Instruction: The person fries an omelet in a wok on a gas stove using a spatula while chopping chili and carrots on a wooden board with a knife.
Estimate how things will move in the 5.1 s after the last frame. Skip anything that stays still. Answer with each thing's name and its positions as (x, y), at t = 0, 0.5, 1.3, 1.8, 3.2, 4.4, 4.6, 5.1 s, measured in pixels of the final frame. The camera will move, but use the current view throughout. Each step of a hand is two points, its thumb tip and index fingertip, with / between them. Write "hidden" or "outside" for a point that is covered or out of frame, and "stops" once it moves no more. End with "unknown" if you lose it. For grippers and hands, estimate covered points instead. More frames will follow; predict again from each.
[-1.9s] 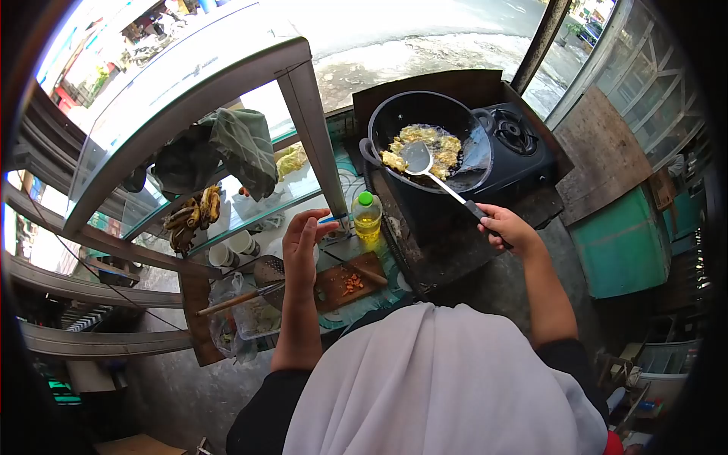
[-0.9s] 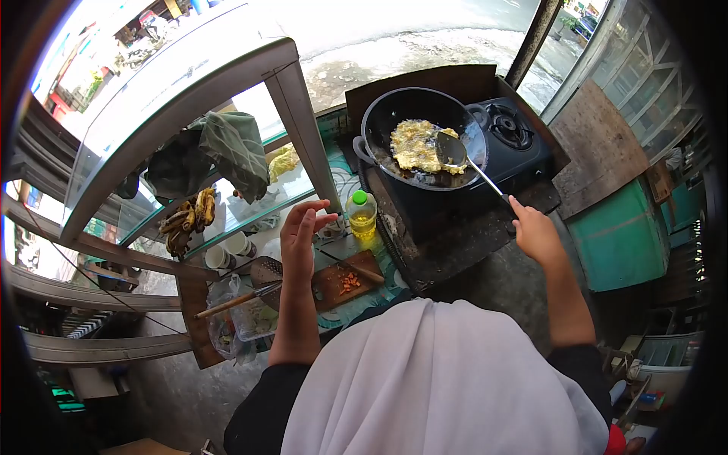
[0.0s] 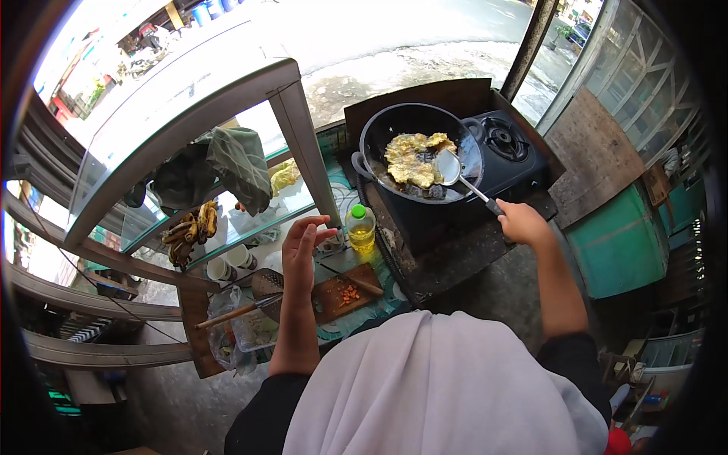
metal spatula with black handle: (471, 187) (460, 192) (478, 180) (474, 179) (451, 174) (486, 167) stops
right hand: (502, 218)/(501, 203) (498, 204)/(492, 200) (522, 222)/(515, 196) (522, 225)/(513, 200) (485, 221)/(478, 198) (517, 218)/(513, 194) (513, 209)/(508, 189) (512, 166)/(510, 162)

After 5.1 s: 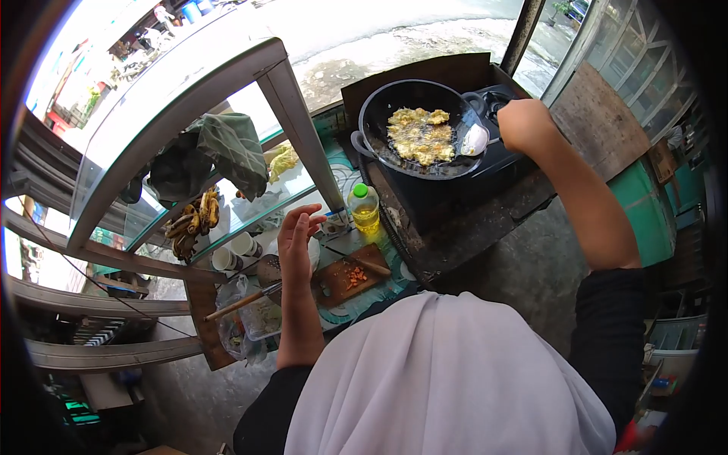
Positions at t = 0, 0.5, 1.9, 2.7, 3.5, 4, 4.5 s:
metal spatula with black handle: (487, 140) (475, 153) (468, 177) (495, 160) (498, 157) (474, 151) (446, 161)
right hand: (516, 137)/(514, 133) (516, 147)/(513, 146) (506, 198)/(504, 204) (544, 198)/(535, 176) (551, 198)/(540, 177) (525, 196)/(517, 176) (503, 203)/(491, 184)

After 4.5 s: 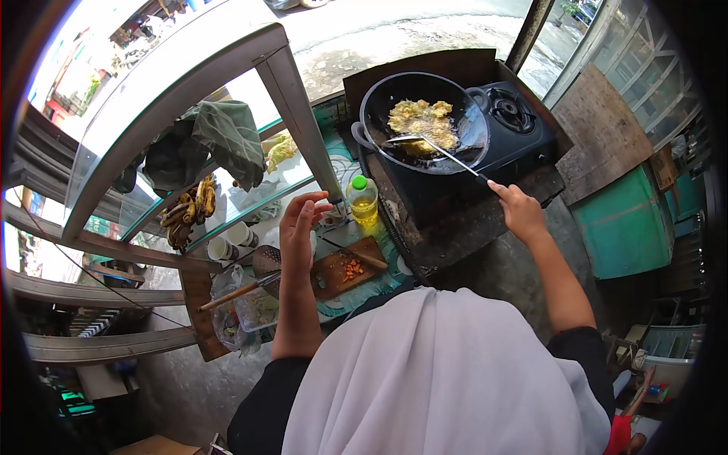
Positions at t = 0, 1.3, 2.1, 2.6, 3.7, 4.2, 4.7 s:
metal spatula with black handle: (448, 156) (482, 114) (481, 120) (488, 122) (483, 129) (478, 115) (483, 120)
golden fried omelet pieces: (422, 125) (432, 133) (438, 134) (442, 137) (443, 141) (438, 141) (434, 139)
right hand: (504, 201)/(494, 182) (525, 123)/(516, 118) (515, 118)/(507, 119) (527, 129)/(517, 124) (521, 145)/(512, 141) (518, 140)/(512, 131) (516, 137)/(512, 129)

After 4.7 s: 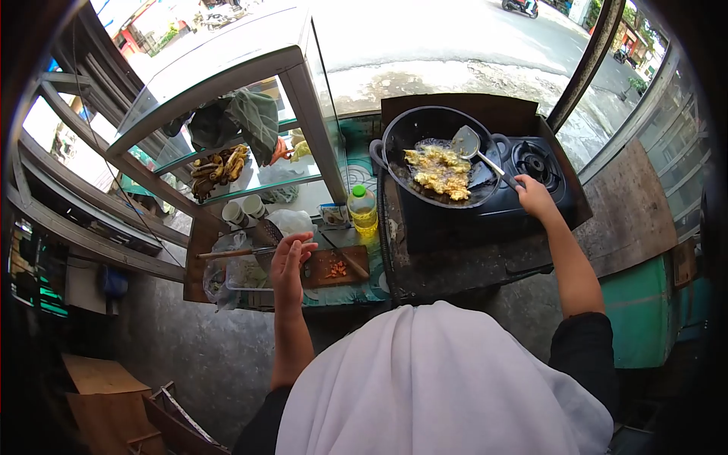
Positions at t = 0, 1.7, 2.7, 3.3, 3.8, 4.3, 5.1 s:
metal spatula with black handle: (490, 164) (489, 169) (481, 173) (498, 181) (506, 179) (511, 192) (463, 159)
right hand: (518, 186)/(518, 178) (527, 171)/(520, 170) (520, 184)/(512, 183) (539, 205)/(531, 202) (546, 217)/(541, 219) (553, 224)/(542, 221) (501, 202)/(497, 180)

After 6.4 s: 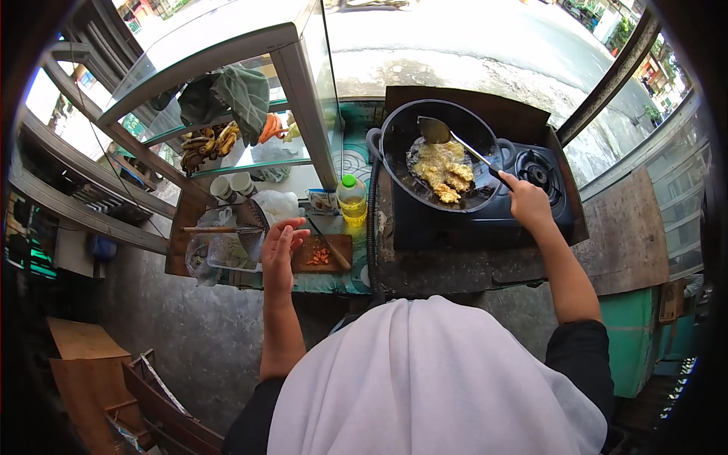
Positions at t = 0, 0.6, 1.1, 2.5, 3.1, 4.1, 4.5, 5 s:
metal spatula with black handle: (469, 148) (477, 163) (459, 162) (484, 193) (490, 179) (484, 173) (478, 191) (466, 179)
right hand: (514, 196)/(506, 174) (526, 192)/(518, 177) (513, 198)/(505, 181) (521, 240)/(519, 217) (523, 232)/(521, 209) (521, 226)/(518, 204) (521, 234)/(518, 213) (503, 221)/(501, 200)

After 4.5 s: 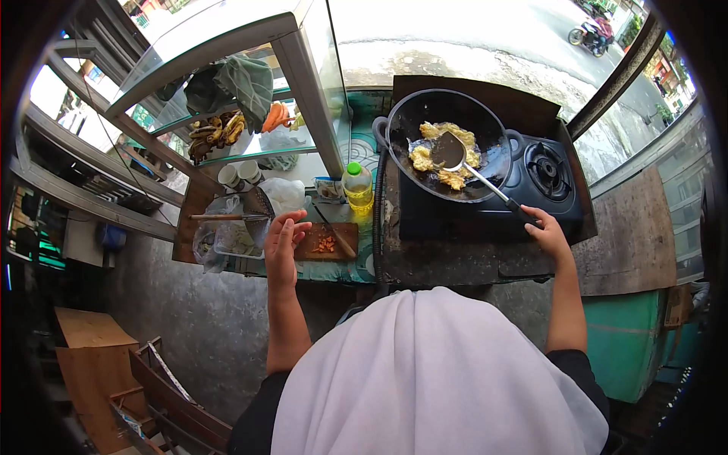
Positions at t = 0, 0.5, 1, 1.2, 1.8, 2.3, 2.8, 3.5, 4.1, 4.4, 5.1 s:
metal spatula with black handle: (485, 181) (472, 168) (470, 167) (476, 175) (507, 169) (490, 161) (508, 166) (507, 192) (497, 145) (496, 153) (496, 193)
golden fried omelet pieces: (445, 154) (446, 155) (450, 155) (452, 153) (444, 152) (446, 157) (448, 154) (454, 148) (462, 156) (462, 159) (479, 161)
left hand: (287, 221)/(297, 213) (288, 218)/(298, 210) (289, 218)/(299, 211) (293, 214)/(304, 207) (303, 212)/(313, 204) (296, 220)/(304, 211) (300, 218)/(310, 210) (337, 221)/(348, 214) (371, 249)/(377, 239) unknown
right hand: (527, 226)/(524, 205) (509, 212)/(508, 191) (509, 217)/(507, 194) (520, 227)/(515, 204) (540, 220)/(539, 198) (526, 210)/(523, 187) (539, 218)/(537, 195) (550, 237)/(546, 214) (529, 200)/(524, 177) (526, 201)/(522, 179) (537, 238)/(533, 216)

